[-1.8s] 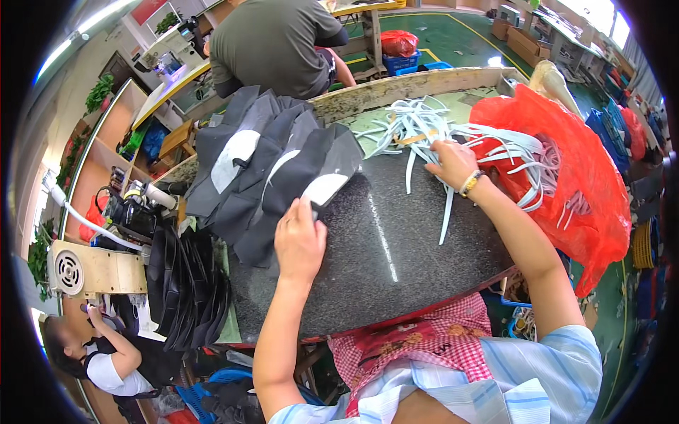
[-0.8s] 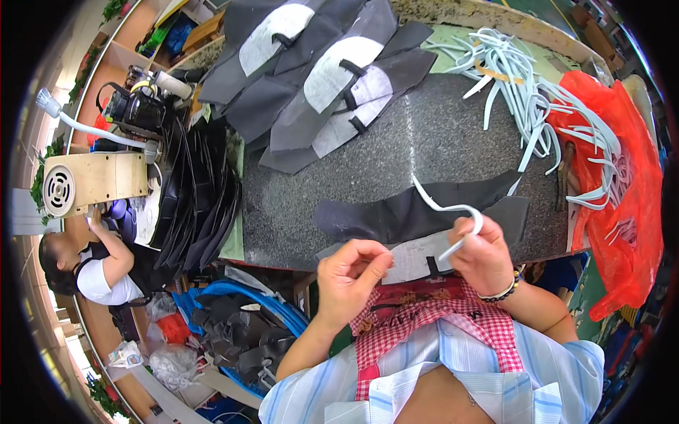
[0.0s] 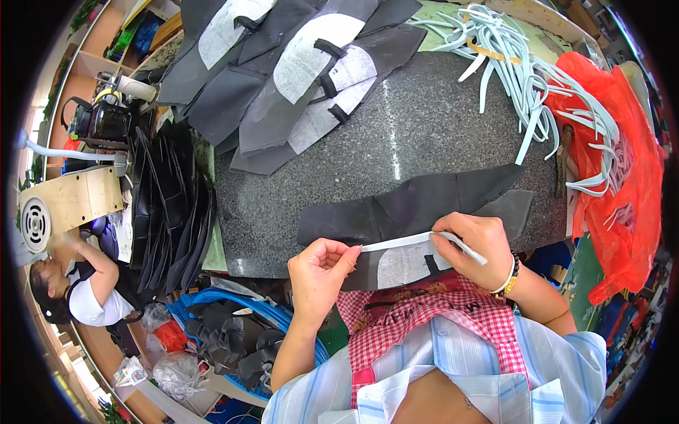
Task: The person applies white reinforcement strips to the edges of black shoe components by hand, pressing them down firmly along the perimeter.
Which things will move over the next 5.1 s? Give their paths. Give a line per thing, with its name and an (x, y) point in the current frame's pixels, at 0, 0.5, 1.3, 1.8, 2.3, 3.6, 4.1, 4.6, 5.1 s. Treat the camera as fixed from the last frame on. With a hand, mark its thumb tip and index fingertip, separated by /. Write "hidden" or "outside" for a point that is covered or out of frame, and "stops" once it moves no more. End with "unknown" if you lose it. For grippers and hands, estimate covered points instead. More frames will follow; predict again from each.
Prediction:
black shoe component with white patch: (412, 233) (415, 224) (417, 223) (417, 240) (416, 240) (404, 248) (416, 252) stops
white reinforcement strip: (424, 237) (416, 231) (415, 235) (383, 247) (379, 249) (382, 237) hidden hidden hidden
left hand: (358, 247)/(350, 251) (432, 273)/(420, 242) (441, 243)/(438, 207) (452, 250)/(462, 224) (453, 244)/(461, 219) (364, 282)/(354, 240) (328, 232)/(309, 239) (321, 226)/(302, 230) (380, 274)/(366, 240)
right hand: (437, 238)/(442, 232) (473, 223)/(474, 212) (486, 224)/(487, 202) (495, 233)/(489, 210) (505, 226)/(492, 193) (404, 245)/(387, 229) (394, 297)/(381, 260) (396, 304)/(371, 262) (447, 281)/(430, 263)

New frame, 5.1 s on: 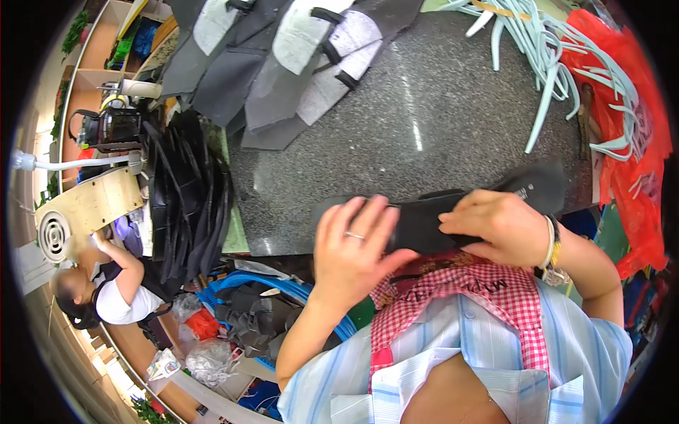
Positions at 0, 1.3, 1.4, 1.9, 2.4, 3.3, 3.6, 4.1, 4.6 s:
black shoe component with white patch: (437, 220) (165, 202) stops
black shoe component with white patch: (297, 30) (303, 4) (308, 4) (424, 108) (442, 188) stops
white reinforcement strip: hidden (499, 47) (517, 57) (587, 115) (490, 171) (476, 173) (577, 162) (500, 221) (441, 199)
white reinforcement strip: hidden (499, 47) (517, 57) (586, 117) (493, 172) (481, 181) (357, 48) (342, 35) (342, 35)
left hand: (401, 245)/(384, 209) (310, 34)/(285, 9) (324, 38)/(306, 7) (414, 172)/(425, 145) (473, 215)/(461, 186) (474, 196)/(473, 176) (360, 62)/(343, 45) (409, 222)/(412, 207) (384, 205)/(376, 200)
right hand: (471, 250)/(453, 230) (501, 47)/(485, 46) (525, 54)/(506, 54) (585, 129)/(571, 110) (487, 206)/(480, 196) (490, 196)/(487, 187) (612, 151)/(586, 136) (483, 213)/(467, 195) (456, 201)/(460, 190)

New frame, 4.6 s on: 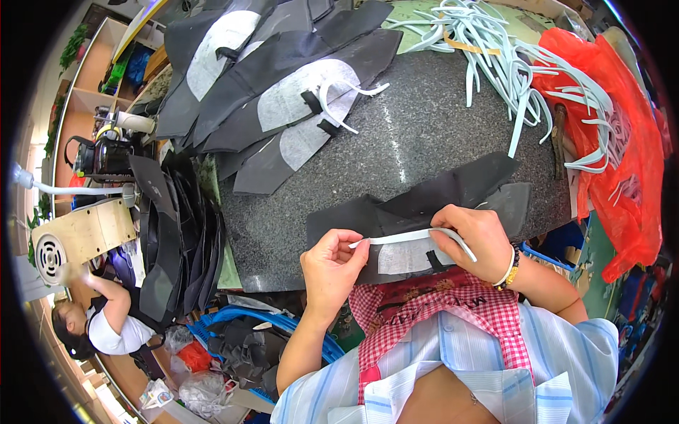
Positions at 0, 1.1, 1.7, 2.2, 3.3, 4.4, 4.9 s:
black shoe component with white patch: (416, 226) (415, 227) (414, 233) (421, 240) (417, 244) (424, 252) (419, 257)
white reinforcement strip: (422, 233) (411, 233) (415, 237) (379, 247) (366, 246) hidden hidden
left hand: (369, 242)/(361, 238) (421, 264)/(431, 228) (427, 273)/(428, 238) (449, 236)/(453, 210) (390, 279)/(395, 256) (365, 272)/(350, 257) (327, 249)/(316, 254)
right hand: (436, 234)/(439, 224) (461, 197)/(472, 162) (496, 240)/(490, 227) (483, 244)/(476, 214) (446, 267)/(425, 239) (412, 284)/(391, 263) (406, 305)/(372, 270)

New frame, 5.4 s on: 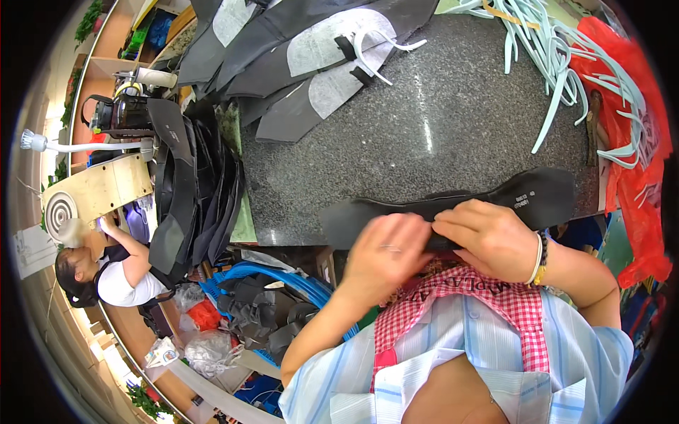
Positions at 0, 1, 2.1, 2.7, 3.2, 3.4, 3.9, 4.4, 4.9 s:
black shoe component with white patch: (446, 217) (158, 191) (173, 174) stops
black shoe component with white patch: (331, 29) (331, 29) (370, 21) (452, 167) (454, 181) (454, 181) (446, 185) stops
white reinforcement strip: (363, 34) (363, 34) (404, 107) (565, 146) (470, 198) (461, 191) (452, 190) (463, 186) (463, 192)
left hand: (415, 252)/(420, 220) (178, 194)/(168, 186) (343, 43)/(341, 17) (458, 226)/(466, 201) (398, 217)/(395, 210) (398, 215)/(395, 211) (471, 231)/(464, 206) (461, 223)/(472, 187) (483, 176)/(481, 131)
right hand: (465, 252)/(445, 226) (470, 119)/(462, 88) (400, 108)/(389, 93) (574, 125)/(555, 129) (489, 198)/(482, 191) (477, 190)/(479, 181) (481, 189)/(486, 179) (511, 162)/(520, 143) (531, 199)/(525, 176)

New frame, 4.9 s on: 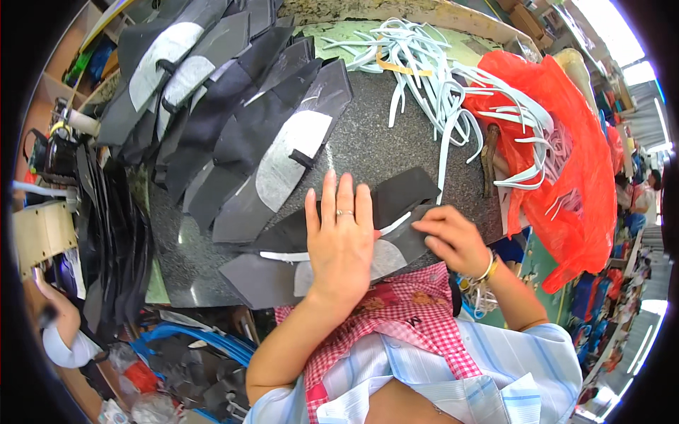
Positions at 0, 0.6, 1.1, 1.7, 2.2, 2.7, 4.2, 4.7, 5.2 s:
black shoe component with white patch: (339, 244) (336, 262) (335, 260) (338, 249) (344, 264) (350, 262) (88, 238) stops
black shoe component with white patch: (276, 152) (276, 152) (276, 152) (276, 152) (276, 152) (276, 152) (288, 140) (325, 230) (320, 242)
white reinforcement strip: (345, 249) (295, 270) (303, 264) (310, 255) hidden hidden hidden hidden hidden
white reinforcement strip: (446, 151) (446, 151) (446, 151) (446, 151) (446, 151) (446, 151) (437, 149) (428, 234) (396, 267)
left hand: (372, 228)/(363, 187) (387, 254)/(389, 233) (390, 277)/(385, 258) (303, 291)/(289, 257) (257, 250)/(254, 260) (254, 255)/(247, 253) (310, 182)/(304, 152) (342, 272)/(344, 252) (351, 291)/(344, 274)
right hand: (426, 241)/(416, 222) (436, 211)/(428, 185) (403, 273)/(379, 225) (326, 262)/(313, 237) (334, 291)/(311, 269) (324, 303)/(290, 269) (436, 151)/(451, 155) (460, 181)/(454, 217) (387, 253)/(387, 265)

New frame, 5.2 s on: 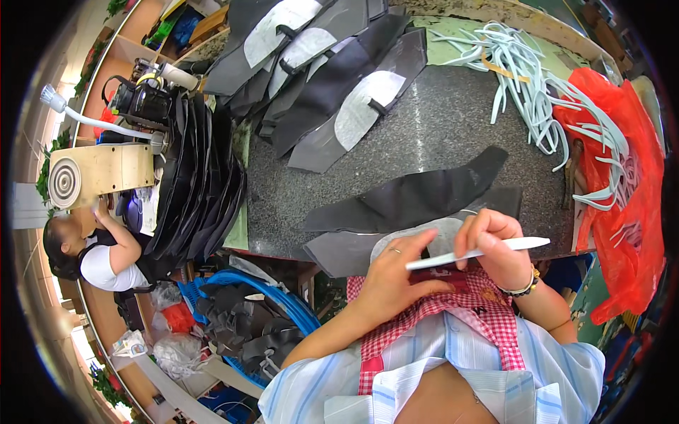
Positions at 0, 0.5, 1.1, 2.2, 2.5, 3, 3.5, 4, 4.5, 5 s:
black shoe component with white patch: (412, 218) (407, 223) (411, 223) (410, 223) (410, 220) (403, 227) (403, 238) (405, 241) (408, 235) (411, 242)
white reinforcement strip: (480, 252) (411, 229) (417, 222) (420, 225) (422, 226) (418, 225) (392, 227) (379, 225) (378, 228) hidden
left hand: (430, 270)/(428, 252) (358, 243)/(354, 239) (431, 273)/(415, 243) (420, 264)/(425, 223) (419, 262)/(425, 223) (446, 221)/(443, 185) (445, 247)/(456, 223) (446, 262)/(456, 241) (367, 261)/(373, 238) (343, 230)/(331, 226)
right hand: (478, 235)/(473, 248) (428, 233)/(431, 222) (466, 220)/(468, 211) (470, 212)/(476, 206) (476, 202)/(483, 193) (476, 243)/(473, 213) (496, 213)/(491, 173) (459, 266)/(450, 211) (406, 247)/(397, 212) (397, 271)/(376, 247)

